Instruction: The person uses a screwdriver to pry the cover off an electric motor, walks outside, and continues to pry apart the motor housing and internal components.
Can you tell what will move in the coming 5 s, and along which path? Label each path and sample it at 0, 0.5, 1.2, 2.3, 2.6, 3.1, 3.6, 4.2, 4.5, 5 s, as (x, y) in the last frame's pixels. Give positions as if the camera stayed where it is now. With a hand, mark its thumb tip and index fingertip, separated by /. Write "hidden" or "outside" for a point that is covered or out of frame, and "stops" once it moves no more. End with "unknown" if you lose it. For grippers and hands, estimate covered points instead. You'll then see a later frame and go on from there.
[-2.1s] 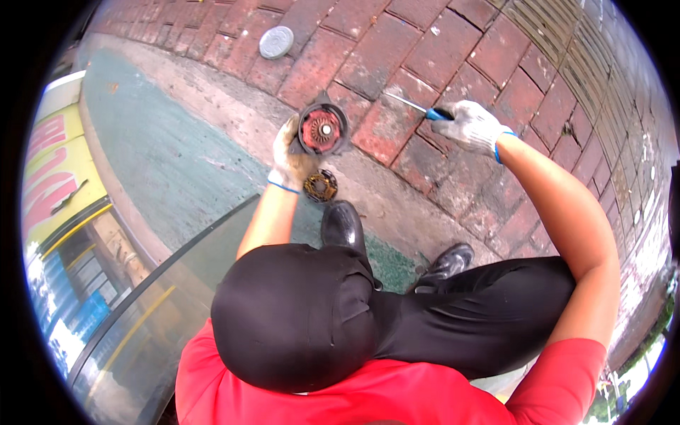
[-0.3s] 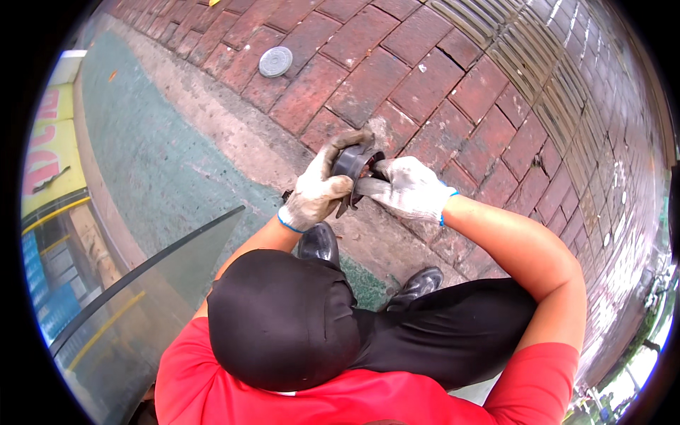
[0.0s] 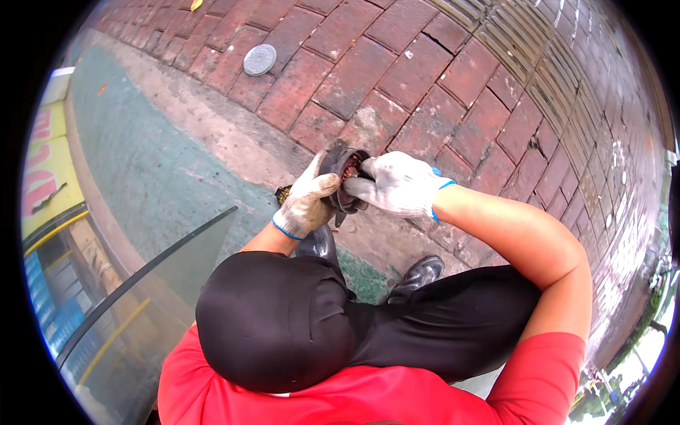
black electric motor housing with copper rotor: (344, 178) (334, 184) (346, 177) (356, 184) (348, 191) (318, 177) (312, 168) (326, 157) (335, 156) (349, 166)
blue-handled flathead screwdriver: (437, 172) (437, 172) (437, 172) (437, 172) (437, 172) (437, 172) (404, 162) (367, 88) (340, 122) (351, 162)
left hand: (332, 176)/(345, 142) (330, 202)/(336, 140) (352, 215)/(338, 135) (349, 205)/(352, 161) (329, 170)/(342, 158) (282, 153)/(322, 151) (273, 146)/(313, 139) (300, 141)/(317, 134) (314, 142)/(322, 130) (338, 155)/(333, 138)
right hand: (349, 189)/(371, 192) (340, 193)/(360, 204) (356, 189)/(352, 181) (362, 192)/(356, 199) (359, 203)/(349, 200) (364, 140)/(367, 133) (432, 166)/(434, 160) (411, 143)/(376, 119) (397, 146)/(371, 131) (372, 175)/(374, 149)

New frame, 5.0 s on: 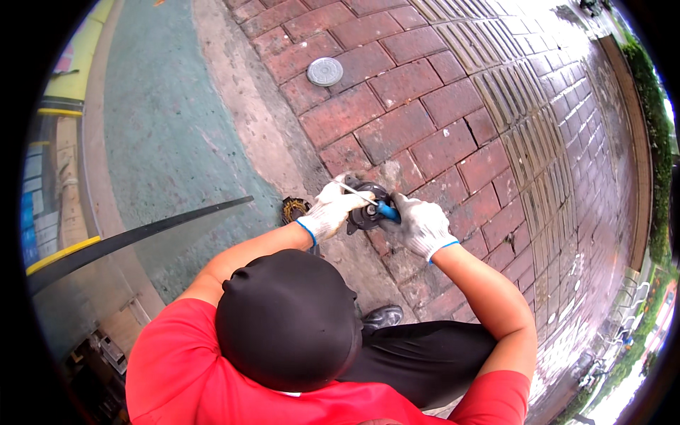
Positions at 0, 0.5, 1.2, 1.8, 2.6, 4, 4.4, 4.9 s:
black electric motor housing with copper rotor: (369, 206) (349, 178) (349, 171) (361, 178) (339, 177) (317, 156) (321, 157) (333, 160)
blue-handled flathead screwdriver: (377, 205) (417, 106) (355, 152) (380, 157) (396, 160) (354, 184) (352, 188) (370, 179)
left hand: (367, 193)/(363, 176) (328, 154)/(347, 157) (335, 156)/(343, 150) (352, 159)/(362, 158) (339, 163)/(339, 162) (321, 151)/(296, 138) (325, 180)/(305, 136) (337, 182)/(331, 135)
right hand: (388, 222)/(395, 202) (419, 134)/(413, 116) (407, 117)/(404, 84) (371, 141)/(357, 116) (391, 148)/(388, 147) (334, 201)/(341, 196) (335, 206)/(340, 205) (348, 192)/(356, 198)

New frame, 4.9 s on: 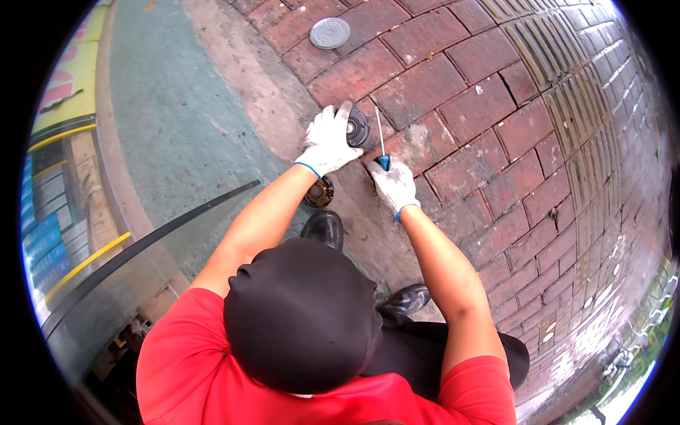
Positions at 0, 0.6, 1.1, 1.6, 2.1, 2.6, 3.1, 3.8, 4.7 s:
black electric motor housing with copper rotor: (352, 129) (371, 152) (370, 156) (373, 160) (368, 157) (368, 156) (370, 158) (371, 159) (377, 175)
blue-handled flathead screwdriver: (382, 152) (384, 145) (380, 145) (394, 152) (391, 202) (385, 194) (384, 197) (395, 196) (415, 224)
left hand: (359, 152)/(346, 102) (374, 178)/(361, 128) (376, 184)/(365, 134) (369, 148)/(349, 131) (376, 145)/(352, 131) (369, 164)/(353, 128) (374, 168)/(357, 128) (373, 163)/(360, 132) (381, 161)/(368, 153)
right hand: (370, 163)/(381, 169) (365, 156)/(387, 166) (364, 160)/(381, 167) (378, 165)/(387, 168) (388, 215)/(397, 212) (383, 205)/(389, 203) (384, 207)/(386, 205) (386, 209)/(395, 211) (423, 259)/(428, 220)

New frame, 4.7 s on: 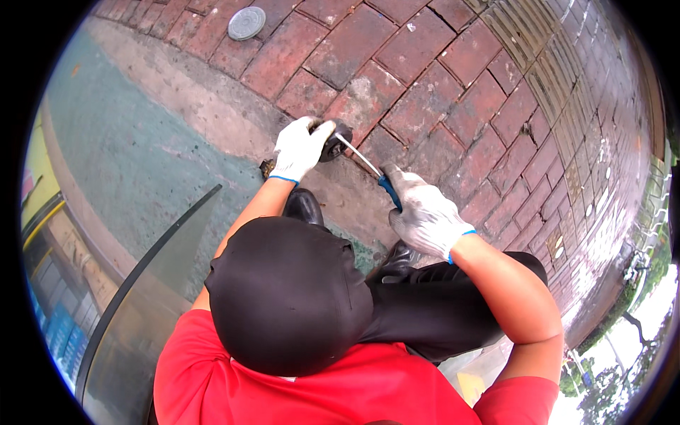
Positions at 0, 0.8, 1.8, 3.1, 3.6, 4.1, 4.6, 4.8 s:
black electric motor housing with copper rotor: (331, 140) (323, 133) (327, 133) (332, 137) (326, 134) (319, 133) (318, 136) (342, 139)
blue-handled flathead screwdriver: (379, 175) (362, 165) (365, 169) (364, 170) (361, 169) (363, 153) (393, 93) (383, 87)
left hand: (330, 126)/(316, 123) (322, 148)/(304, 113) (330, 154)/(304, 115) (333, 155)/(312, 123) (329, 152)/(304, 122) (323, 141)/(304, 119) (293, 125)/(331, 121) (313, 120)/(351, 121)
right hand: (399, 207)/(391, 167) (377, 179)/(379, 169) (376, 177)/(379, 169) (374, 177)/(377, 179) (372, 181)/(372, 182) (375, 154)/(379, 157) (377, 124)/(383, 130) (367, 119)/(367, 126)

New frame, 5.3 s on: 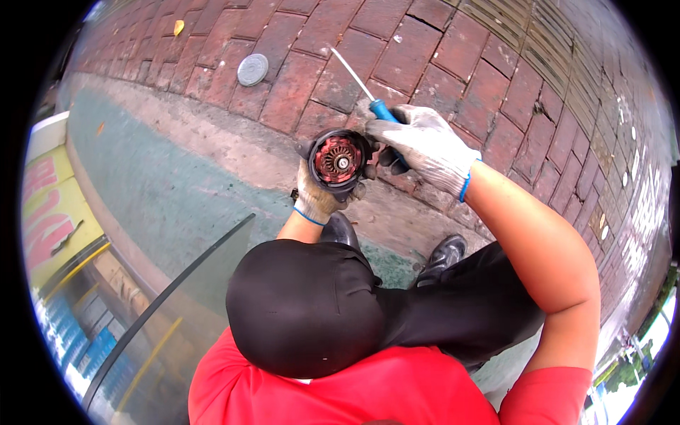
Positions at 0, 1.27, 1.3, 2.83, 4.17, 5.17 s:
black electric motor housing with copper rotor: (339, 160) (334, 155) (328, 151) stops
blue-handled flathead screwdriver: (373, 101) (379, 124) (376, 132) (370, 158) (370, 161) (367, 163)
left hand: (293, 141)/(356, 136) (276, 144)/(345, 129) (272, 144)/(341, 127) (281, 144)/(323, 127) (298, 150)/(321, 130) (304, 154)/(321, 132)
right hand: (368, 127)/(376, 138) (383, 152)/(398, 152) (382, 156)/(400, 155) (382, 177)/(388, 164) (379, 180)/(390, 172) (378, 183)/(388, 174)

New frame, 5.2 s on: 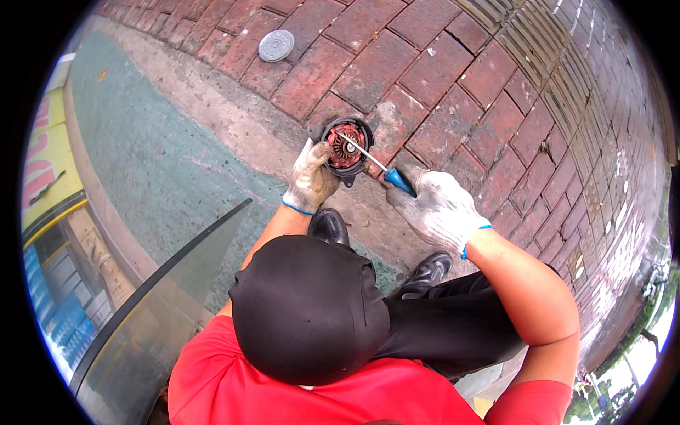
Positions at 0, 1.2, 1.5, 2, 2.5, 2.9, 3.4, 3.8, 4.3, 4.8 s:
blue-handled flathead screwdriver: (386, 171) (390, 165) (393, 167) (393, 175) (390, 172) (389, 172) (389, 172) (387, 171) (376, 171) (363, 171)
left hand: (319, 147)/(338, 127) (347, 147)/(354, 132) (343, 145)/(345, 128) (351, 146)/(346, 123) (347, 144)/(341, 124) (346, 145)/(342, 124) (347, 144)/(342, 123) (349, 144)/(339, 122) (342, 137)/(337, 124) (337, 136)/(329, 125)
right hand: (395, 193)/(403, 186) (395, 181)/(400, 180) (399, 185)/(408, 184) (398, 195)/(410, 194) (393, 193)/(404, 197) (393, 193)/(404, 193) (393, 192)/(404, 192) (389, 189)/(399, 195) (374, 185)/(383, 186) (360, 184)/(368, 187)

